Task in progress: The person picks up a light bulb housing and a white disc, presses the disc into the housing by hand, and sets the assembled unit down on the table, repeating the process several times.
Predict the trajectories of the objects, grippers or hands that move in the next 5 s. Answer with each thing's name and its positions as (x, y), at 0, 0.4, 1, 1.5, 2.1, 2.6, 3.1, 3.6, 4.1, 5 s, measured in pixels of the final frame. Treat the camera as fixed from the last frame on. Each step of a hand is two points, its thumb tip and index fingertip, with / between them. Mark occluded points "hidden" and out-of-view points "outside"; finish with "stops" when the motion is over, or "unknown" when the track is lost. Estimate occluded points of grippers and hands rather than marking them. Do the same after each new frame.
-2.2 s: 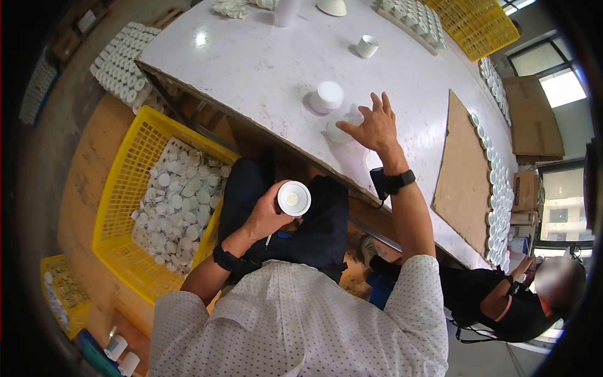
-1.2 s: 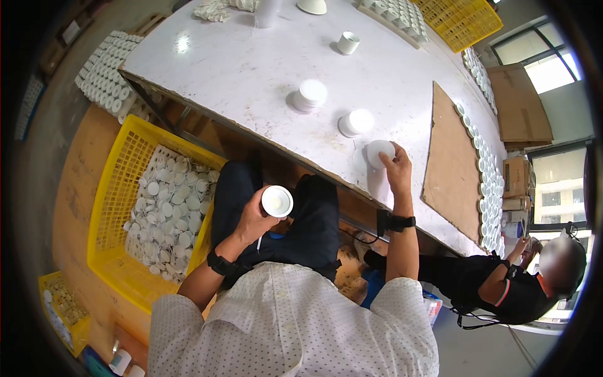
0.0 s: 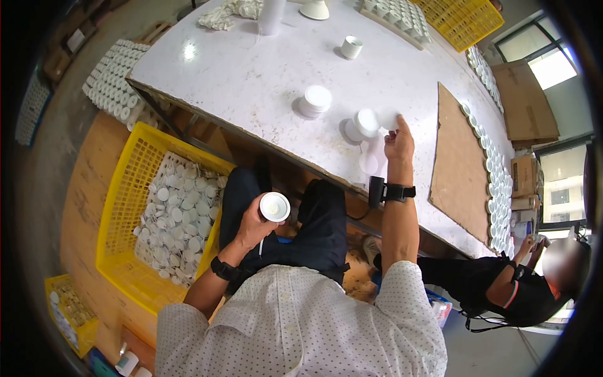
white light housing with wire: (274, 207) (296, 200) (305, 202) (301, 204) (180, 214) hidden hidden hidden hidden hidden
white light housing with wire: hidden hidden hidden (467, 187) (467, 187) (467, 183) (418, 183) (291, 203) (284, 205) (314, 199)
thin white disc: (388, 121) (373, 165) (306, 201) (301, 204) (181, 213) hidden hidden hidden hidden hidden
thin white disc: hidden hidden hidden hidden hidden hidden hidden (371, 120) (380, 120) (313, 199)
left hand: (282, 222)/(275, 197) (301, 218)/(294, 189) (310, 212)/(304, 186) (302, 209)/(300, 188) (183, 217)/(174, 206) (182, 233)/(174, 224) (323, 214)/(324, 184) (298, 222)/(289, 190) (289, 222)/(281, 195) (315, 214)/(310, 184)
right hand: (400, 116)/(398, 118) (380, 162)/(380, 160) (310, 199)/(316, 197) (306, 200)/(315, 202) (452, 175)/(459, 178) (460, 179)/(470, 184) (402, 192)/(426, 171) (363, 146)/(375, 138) (387, 119)/(387, 126) (327, 213)/(321, 199)

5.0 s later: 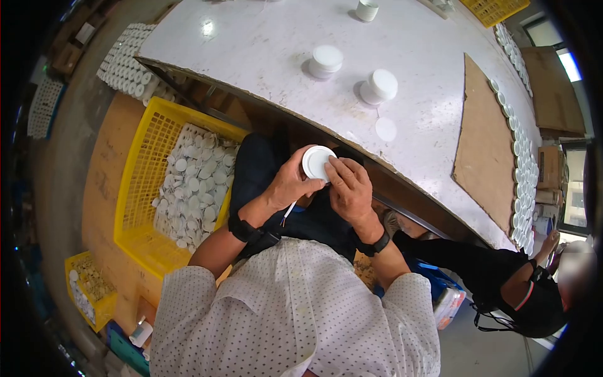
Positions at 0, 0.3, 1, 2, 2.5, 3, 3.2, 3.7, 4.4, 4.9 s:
white light housing with wire: hidden hidden hidden (490, 173) (484, 173) (360, 195) (328, 196) (300, 180) (300, 176) (316, 166)
thin white disc: hidden hidden hidden hidden hidden (385, 84) (385, 84) (384, 84) (403, 96) (325, 163)
left hand: (322, 181)/(319, 148) (318, 166)/(318, 149) (315, 166)/(319, 154) (183, 205)/(182, 199) (208, 178)/(207, 170) (332, 205)/(350, 166) (326, 209)/(331, 167) (303, 196)/(300, 162) (301, 194)/(297, 159) (318, 186)/(314, 148)
right hand: (336, 181)/(328, 164) (331, 187)/(321, 166) (332, 188)/(325, 173) (483, 168)/(496, 177) (478, 172)/(488, 176) (365, 213)/(360, 181) (336, 214)/(325, 184) (388, 80)/(399, 84) (411, 102)/(407, 103) (331, 161)/(330, 159)

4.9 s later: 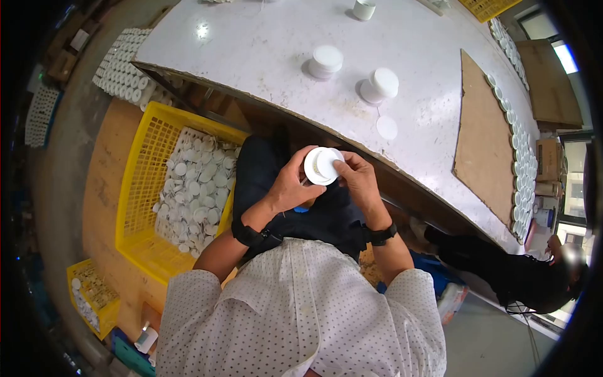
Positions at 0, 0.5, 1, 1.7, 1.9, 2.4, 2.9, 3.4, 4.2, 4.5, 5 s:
white light housing with wire: (320, 166) (317, 169) (290, 166) (207, 202) hidden hidden hidden hidden hidden hidden hidden
thin white disc: (386, 127) (386, 127) (386, 127) (388, 138) (404, 113) (386, 82) hidden hidden hidden hidden hidden
thin white disc: (329, 163) (317, 169) (290, 166) (207, 202) hidden hidden hidden hidden hidden hidden hidden
left hand: (323, 186)/(318, 148) (317, 174)/(314, 151) (289, 161)/(284, 148) (208, 200)/(202, 197) (225, 191)/(224, 186) (238, 177)/(238, 172) (239, 185)/(238, 179) stops
right hand: (335, 161)/(333, 159) (322, 166)/(329, 163) (333, 163)/(339, 156) (380, 147)/(382, 138) (411, 117)/(406, 115) (400, 91)/(403, 78) (383, 104)/(386, 55) (379, 98)/(374, 68) (382, 96)/(374, 68) (369, 88)/(378, 70) (371, 92)/(368, 69)

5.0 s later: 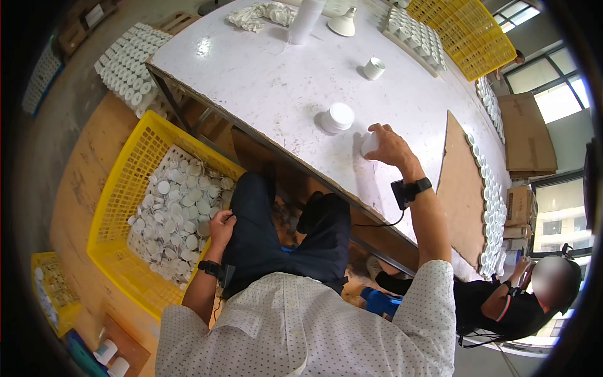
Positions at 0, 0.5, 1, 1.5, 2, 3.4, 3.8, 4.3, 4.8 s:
white light housing with wire: hidden hidden hidden hidden (478, 205) (459, 209) (413, 262) (354, 223) (318, 211)
left hand: (234, 217)/(231, 212) (234, 217)/(231, 212) (234, 216)/(230, 213) (233, 217)/(230, 212) (230, 217)/(227, 212) (247, 205)/(248, 200) (332, 228)/(332, 216) (326, 229)/(325, 207) (300, 222)/(293, 202)
right hand: (372, 151)/(373, 130) (370, 159)/(373, 123) (373, 154)/(387, 128) (372, 146)/(384, 131) (373, 153)/(383, 126) (441, 206)/(446, 197) (389, 251)/(392, 241) (322, 266)/(319, 258) (397, 167)/(399, 171)

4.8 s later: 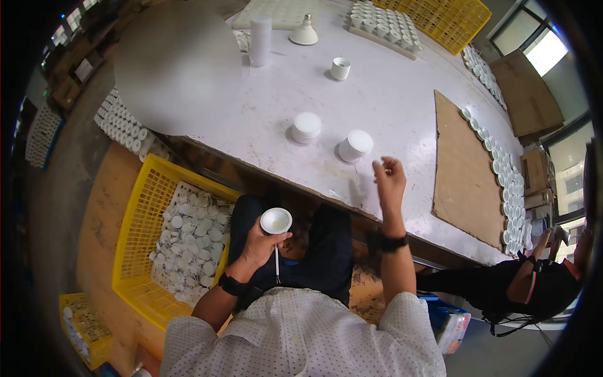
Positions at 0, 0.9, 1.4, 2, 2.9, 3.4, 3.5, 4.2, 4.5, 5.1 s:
white light housing with wire: (276, 221) (267, 231) (297, 219) (302, 223) (215, 216) hidden hidden hidden hidden hidden
white light housing with wire: hidden hidden hidden hidden (481, 199) (481, 199) (481, 197) (405, 192) (331, 209) (278, 221)
thin white disc: (360, 141) (372, 148) (327, 213) (299, 223) (211, 216) hidden hidden hidden hidden hidden
left hand: (285, 235)/(278, 217) (279, 240)/(272, 223) (304, 234)/(294, 199) (305, 230)/(297, 206) (207, 211)/(206, 207) (168, 247)/(164, 242) (174, 245)/(169, 240) (294, 231)/(298, 223) (332, 230)/(330, 209) (290, 235)/(282, 213)
right hand: (375, 162)/(380, 166) (381, 147)/(378, 154) (331, 208)/(332, 207) (301, 219)/(311, 219) (421, 182)/(420, 181) (463, 185)/(464, 180) (462, 184)/(462, 182) (390, 225)/(390, 215) (320, 268)/(316, 260) (366, 150)/(375, 143)

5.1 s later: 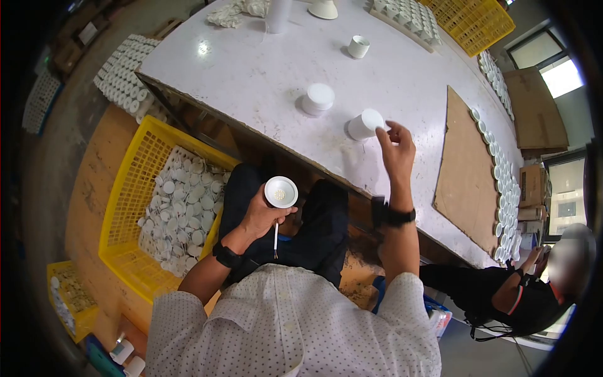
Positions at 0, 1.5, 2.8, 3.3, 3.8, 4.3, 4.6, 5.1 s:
white light housing with wire: (281, 192) (299, 198) (176, 212) hidden hidden hidden hidden hidden
white light housing with wire: hidden hidden (477, 182) (476, 182) (440, 180) (357, 194) (335, 195) (286, 189)
thin white disc: (373, 120) (298, 195) (174, 212) hidden hidden hidden hidden hidden
left hand: (289, 209)/(283, 186) (306, 205)/(299, 178) (175, 214)/(172, 207) (183, 220)/(179, 213) (270, 195)/(272, 187) (329, 207)/(331, 189) (315, 207)/(317, 190) (290, 207)/(285, 184)
right hand: (380, 130)/(389, 125) (305, 194)/(312, 192) (423, 181)/(422, 182) (456, 174)/(455, 172) (419, 193)/(421, 183) (319, 251)/(318, 240) (294, 260)/(291, 248) (381, 139)/(389, 139)

